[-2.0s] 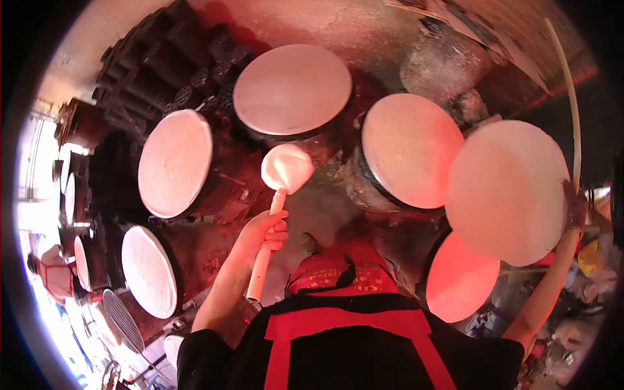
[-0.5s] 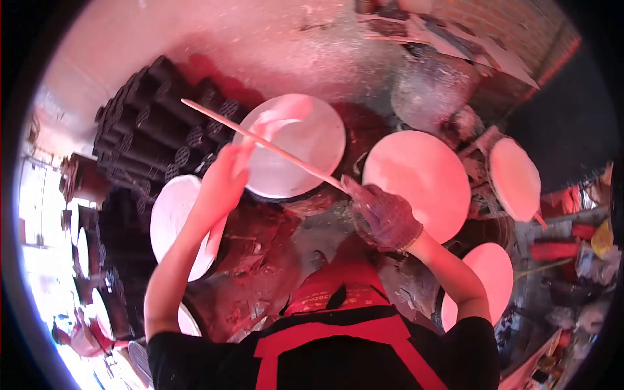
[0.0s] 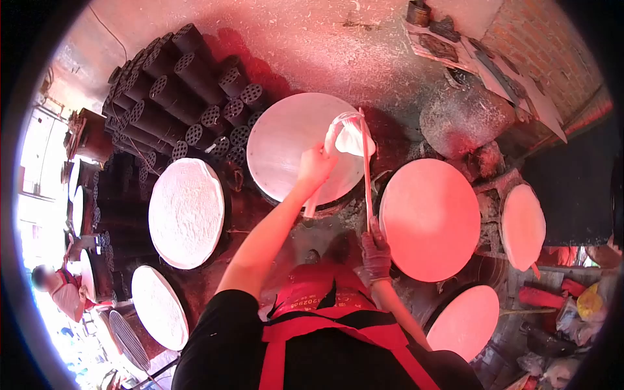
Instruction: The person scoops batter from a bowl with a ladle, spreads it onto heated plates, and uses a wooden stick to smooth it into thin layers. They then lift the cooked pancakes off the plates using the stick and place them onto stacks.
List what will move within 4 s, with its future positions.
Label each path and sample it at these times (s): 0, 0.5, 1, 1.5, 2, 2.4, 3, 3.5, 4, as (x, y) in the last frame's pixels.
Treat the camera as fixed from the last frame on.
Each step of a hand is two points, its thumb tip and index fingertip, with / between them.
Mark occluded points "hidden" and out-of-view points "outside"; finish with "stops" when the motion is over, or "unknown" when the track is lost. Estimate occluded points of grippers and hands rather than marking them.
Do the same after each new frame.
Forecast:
ladle with pale wooden handle: (331, 148) (268, 109) (198, 210) (195, 222) (218, 238) (239, 247) (241, 246) (250, 257) (225, 254)
long flat wooden stick: (368, 180) (332, 151) (301, 154) (310, 160) (319, 155) (343, 143) (314, 148) (325, 173) (308, 212)
left hand: (333, 161)/(329, 152) (272, 112)/(280, 125) (204, 223)/(209, 241) (202, 232)/(212, 242) (226, 244)/(235, 244) (245, 251)/(255, 250) (247, 252)/(258, 251) (256, 264)/(267, 262) (228, 263)/(239, 265)
right hand: (366, 236)/(374, 220) (335, 160)/(338, 153) (296, 148)/(305, 142) (304, 163)/(313, 155) (325, 170)/(327, 159) (349, 156)/(348, 151) (342, 159)/(337, 159) (370, 185)/(363, 188) (334, 249)/(327, 240)

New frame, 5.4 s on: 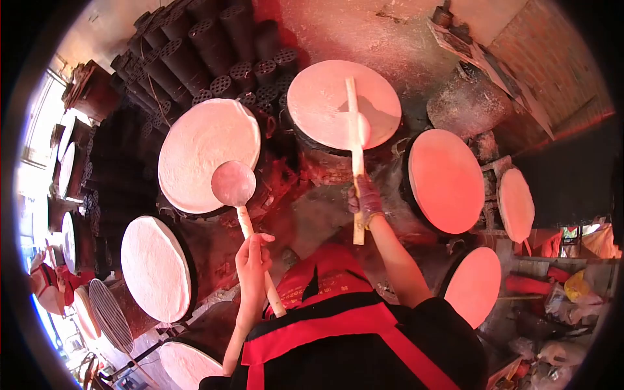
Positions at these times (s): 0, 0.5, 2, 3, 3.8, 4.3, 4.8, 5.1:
ladle with pale wooden handle: (246, 222) (298, 202) (313, 195) (323, 154) (208, 322) (259, 381) (241, 379) (219, 379)
long flat wooden stick: (357, 158) (388, 147) (383, 138) (354, 160) (168, 253) (191, 311) (164, 305) (109, 328)
thin round pancake: (155, 269) (155, 269) (155, 269) (155, 269) (155, 269) (155, 269) (145, 275) (106, 288)
left hand: (256, 236)/(270, 239) (308, 213)/(321, 218) (321, 205)/(321, 210) (328, 157)/(328, 161) (212, 318)/(215, 318) (260, 376)/(262, 374) (243, 379)/(239, 375) (222, 378)/(217, 373)
right hand: (362, 174)/(357, 182) (393, 162)/(389, 163) (383, 144)/(383, 139) (374, 184)/(373, 173) (209, 238)/(212, 233) (199, 286)/(175, 283) (149, 269)/(150, 267) (94, 312)/(88, 303)

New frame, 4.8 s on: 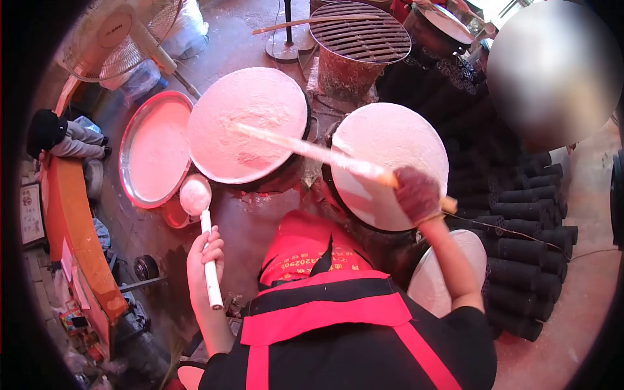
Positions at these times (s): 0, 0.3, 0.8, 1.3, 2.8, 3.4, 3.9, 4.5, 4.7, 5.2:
ladle with pale wooden handle: (206, 226) (214, 198) (173, 145) (182, 146) (129, 173) (112, 148) (43, 139) (103, 140) (178, 119) (430, 197)
long flat wooden stick: (343, 162) (363, 48) outside (417, 44) (134, 146) (142, 150) (103, 101) (260, 146) (333, 163) (448, 233)
thin round pancake: (390, 156) (416, 91) outside (363, 31) stops
left hand: (205, 232)/(212, 227) (213, 205)/(222, 200) (174, 151)/(181, 148) (181, 153)/(189, 148) (128, 183)/(128, 174) (114, 146)/(115, 148) (46, 142)/(51, 144) (99, 141)/(101, 148) (162, 125)/(173, 133) (418, 207)/(423, 192)
right hand: (397, 181)/(398, 182) (403, 46)/(420, 45) (411, 0)/(414, 8) (415, 53)/(408, 56) (151, 161)/(147, 150) (171, 174)/(158, 159) (155, 141)/(138, 119) (279, 223)/(281, 203) (335, 251)/(341, 232) (436, 258)/(443, 247)

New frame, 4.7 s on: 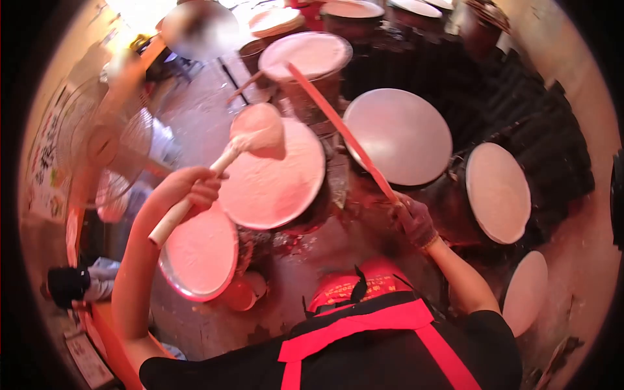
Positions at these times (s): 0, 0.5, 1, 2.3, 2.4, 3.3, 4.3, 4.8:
ladle with pale wooden handle: (224, 161) (433, 128) (439, 69) (338, 197) (344, 198) (367, 211) (351, 216) (280, 276)
long flat wooden stick: (353, 144) (465, 148) (446, 154) (407, 143) (424, 146) (419, 136) (419, 189) (341, 151)
left hand: (212, 171)/(224, 175) (430, 140)/(425, 128) (443, 79)/(442, 84) (358, 211)/(357, 215) (364, 212)/(364, 214) (390, 219)/(388, 216) (364, 239)/(367, 237) (299, 297)/(302, 292)
right hand: (397, 207)/(391, 191) (471, 171)/(470, 161) (445, 167)/(448, 159) (417, 154)/(411, 153) (434, 160)/(431, 157) (442, 146)/(432, 145) (444, 227)/(441, 214) (338, 157)/(333, 160)

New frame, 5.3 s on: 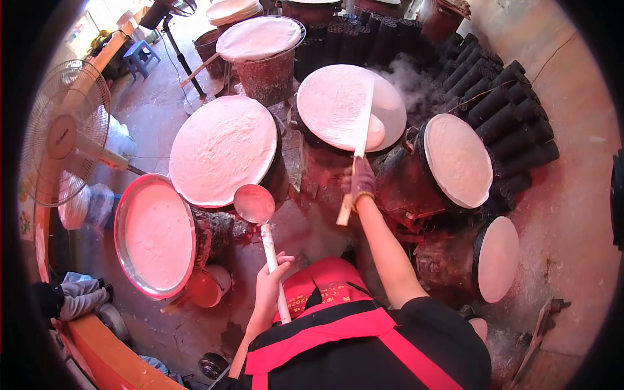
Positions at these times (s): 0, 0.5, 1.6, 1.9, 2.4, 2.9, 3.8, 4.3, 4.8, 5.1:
ladle with pale wooden handle: (267, 240) (309, 217) (360, 174) (357, 171) (367, 126) (325, 174) (381, 146) (289, 142) (168, 118) (157, 109)
long flat wooden stick: (360, 148) (379, 147) (388, 135) (395, 141) (385, 155) (403, 150) (466, 96) (439, 18) outside (289, 34)
thin round pancake: (458, 160) (458, 160) (458, 160) (458, 160) (458, 160) (458, 160) (467, 151) (430, 77) (253, 1) (250, 34)
left hand: (287, 264)/(291, 259) (327, 240)/(330, 236) (368, 186)/(366, 190) (363, 179)/(363, 183) (372, 126)/(372, 127) (331, 178)/(331, 182) (375, 154)/(387, 152) (292, 145)/(300, 146) (171, 121)/(176, 122) (158, 111)/(163, 112)
right hand: (357, 157)/(350, 158) (381, 159)/(375, 163) (398, 151)/(393, 148) (405, 155)/(401, 150) (393, 167)/(389, 161) (394, 174)/(399, 162) (467, 135)/(467, 143) (422, 28)/(416, 33) outside (276, 45)/(275, 50)

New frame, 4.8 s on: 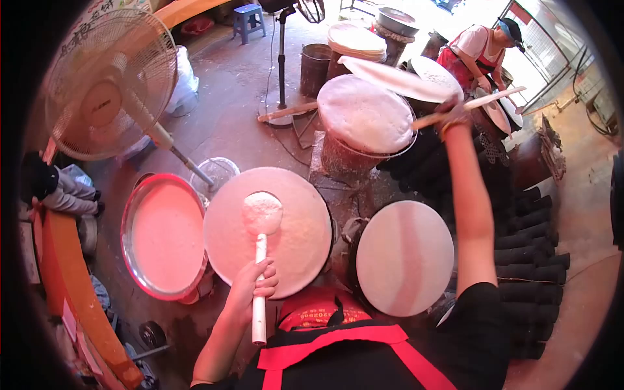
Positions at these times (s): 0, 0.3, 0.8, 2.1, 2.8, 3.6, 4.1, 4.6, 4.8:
ladle with pale wooden handle: (261, 252) (247, 215) (340, 275) (491, 337) (414, 339) (412, 348) (408, 359) (404, 366) (404, 369)
long flat wooden stick: (468, 105) (410, 139) (446, 240) (454, 366) (462, 344) (466, 358) (464, 349) stops
thin round pancake: (398, 80) (373, 108) stops
left hand: (265, 261)/(270, 262) (249, 225)/(254, 225) (344, 289)/(341, 289) (488, 343)/(485, 342) (407, 353)/(407, 352) (409, 360)/(407, 359) (406, 369)/(407, 369) (403, 375)/(402, 373) (403, 378)/(402, 375)
right hand: (454, 95)/(453, 101) (391, 142)/(388, 149) (436, 260)/(428, 266) (440, 374)/(441, 371) (459, 346)/(463, 342) (460, 366)/(460, 362) (459, 368)/(456, 363) (461, 365)/(459, 360) (462, 359)/(460, 355)

